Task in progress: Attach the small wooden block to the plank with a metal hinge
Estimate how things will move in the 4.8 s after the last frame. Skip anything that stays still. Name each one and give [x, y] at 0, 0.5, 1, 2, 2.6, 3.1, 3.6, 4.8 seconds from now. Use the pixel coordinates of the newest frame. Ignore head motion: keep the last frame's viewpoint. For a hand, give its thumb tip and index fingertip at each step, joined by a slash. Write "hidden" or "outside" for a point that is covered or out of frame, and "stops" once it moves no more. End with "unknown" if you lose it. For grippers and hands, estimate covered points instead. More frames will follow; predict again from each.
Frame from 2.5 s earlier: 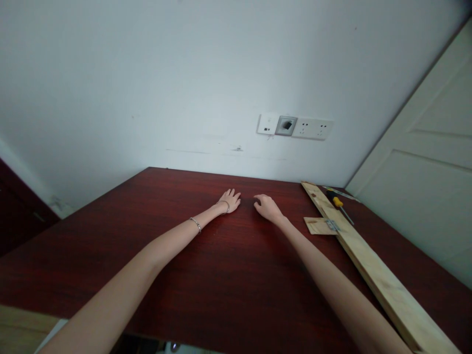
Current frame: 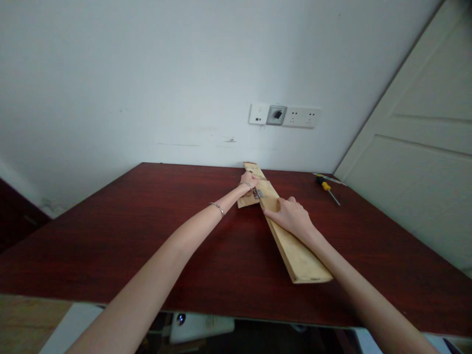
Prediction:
wooden plank with hinged block: [275, 211] [238, 216] stops
yellow and black screwdriver: [327, 188] [327, 188] [327, 188] [327, 188] hidden hidden [317, 179] [317, 172]
left hand: [255, 182]/[256, 184] [225, 181]/[226, 182] [225, 185]/[226, 187] [233, 176]/[231, 178] stops
right hand: [265, 210]/[278, 207] [226, 211]/[242, 205] [225, 213]/[241, 208] [223, 210]/[243, 208] [304, 173]/[308, 171] [315, 180]/[322, 178] [318, 183]/[321, 181] [311, 169]/[313, 169]

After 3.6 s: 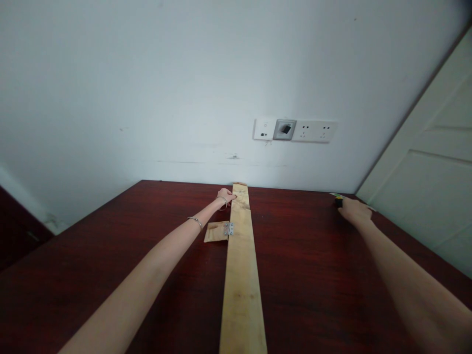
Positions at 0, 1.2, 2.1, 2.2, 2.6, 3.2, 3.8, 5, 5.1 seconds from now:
wooden plank with hinged block: [241, 256] [241, 256] [241, 256] [241, 256] [241, 256] [243, 255] [243, 256] [251, 257] [251, 257]
yellow and black screwdriver: [339, 204] [339, 197] [256, 185] [252, 188] [243, 190] [258, 198] [253, 207] [259, 192] [257, 189]
left hand: [236, 198]/[234, 199] [236, 198]/[234, 200] [230, 210]/[230, 205] [227, 216]/[227, 210] [219, 247]/[228, 221] [221, 243]/[232, 217] [235, 215]/[234, 219] [227, 246]/[234, 217] [226, 251]/[233, 218]
right hand: [341, 208]/[344, 205] [331, 192]/[333, 191] [256, 181]/[275, 157] [251, 185]/[268, 160] [243, 189]/[257, 164] [256, 190]/[264, 179] [251, 201]/[252, 194] [258, 185]/[274, 166] [256, 184]/[274, 161]

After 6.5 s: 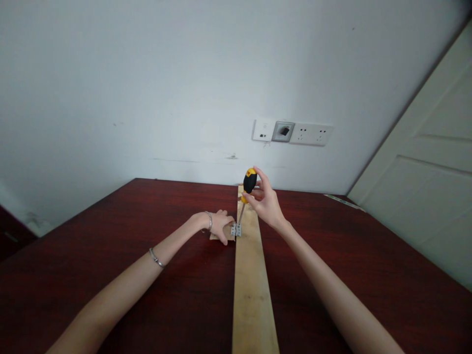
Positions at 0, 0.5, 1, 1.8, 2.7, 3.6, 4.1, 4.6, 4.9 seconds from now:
right hand: [245, 195]/[255, 168] [242, 197]/[251, 170] [243, 189]/[251, 167] [240, 187]/[234, 175] [239, 184]/[239, 177] [242, 188]/[237, 173] [238, 186]/[240, 176] [238, 182]/[239, 176] [240, 187]/[238, 174]

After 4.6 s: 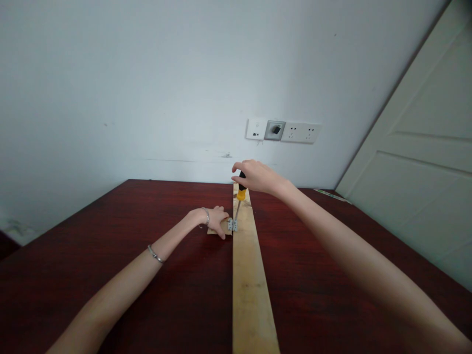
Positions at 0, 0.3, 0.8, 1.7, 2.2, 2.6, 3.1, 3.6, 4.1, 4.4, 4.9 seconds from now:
yellow and black screwdriver: [241, 195] [241, 195] [243, 196] [240, 196] [241, 196] [240, 194] [240, 195] [240, 195] [237, 193] [239, 184] [266, 199]
right hand: [233, 179]/[234, 173] [235, 183]/[233, 171] [237, 180]/[236, 172] [236, 184]/[231, 165] [237, 182]/[234, 169] [236, 182]/[233, 172] [238, 182]/[234, 170] [233, 183]/[233, 170] [238, 183]/[233, 169] [245, 178]/[241, 160] [264, 182]/[266, 170]

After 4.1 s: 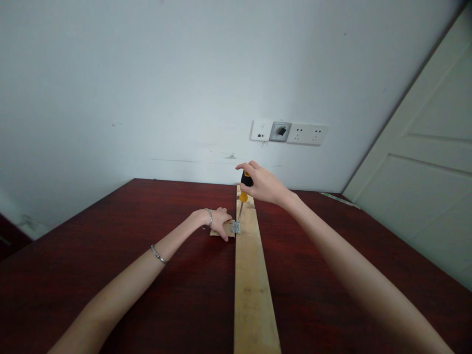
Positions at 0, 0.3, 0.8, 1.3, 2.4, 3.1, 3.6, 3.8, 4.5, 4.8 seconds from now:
yellow and black screwdriver: [243, 196] [247, 187] [272, 201] [268, 224] [268, 230] stops
right hand: [242, 184]/[237, 170] [249, 179]/[245, 161] [268, 184]/[270, 172] [260, 210]/[259, 199] [259, 210]/[259, 199] [242, 224]/[233, 214] [240, 224]/[231, 212] [240, 224]/[231, 211] stops

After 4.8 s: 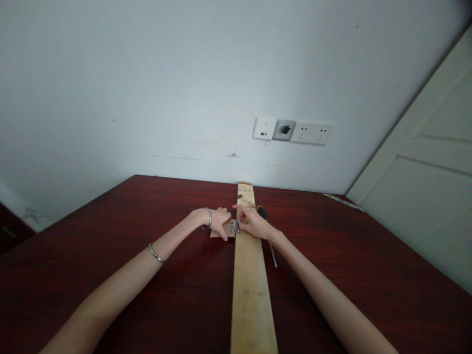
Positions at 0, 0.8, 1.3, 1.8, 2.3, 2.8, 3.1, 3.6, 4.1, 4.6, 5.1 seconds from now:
small metal screw: hidden [240, 220] [243, 211] [243, 204] [238, 204] [165, 202] [142, 208] [143, 209] stops
left hand: [228, 243]/[228, 224] [225, 242]/[228, 223] [240, 215]/[238, 216] [243, 209]/[244, 209] [239, 208]/[238, 209] [163, 205]/[162, 208] [139, 214]/[137, 214] [150, 217]/[146, 214] [183, 207]/[183, 199] [225, 248]/[232, 218] [226, 247]/[231, 221]
right hand: [241, 224]/[231, 208] [242, 219]/[236, 200] [244, 211]/[239, 189] [246, 207]/[241, 185] [258, 198]/[254, 188] [278, 208]/[274, 204] [277, 210]/[273, 207] [277, 210]/[273, 207] [276, 210]/[272, 205] [275, 210]/[271, 205] [268, 208]/[267, 201]

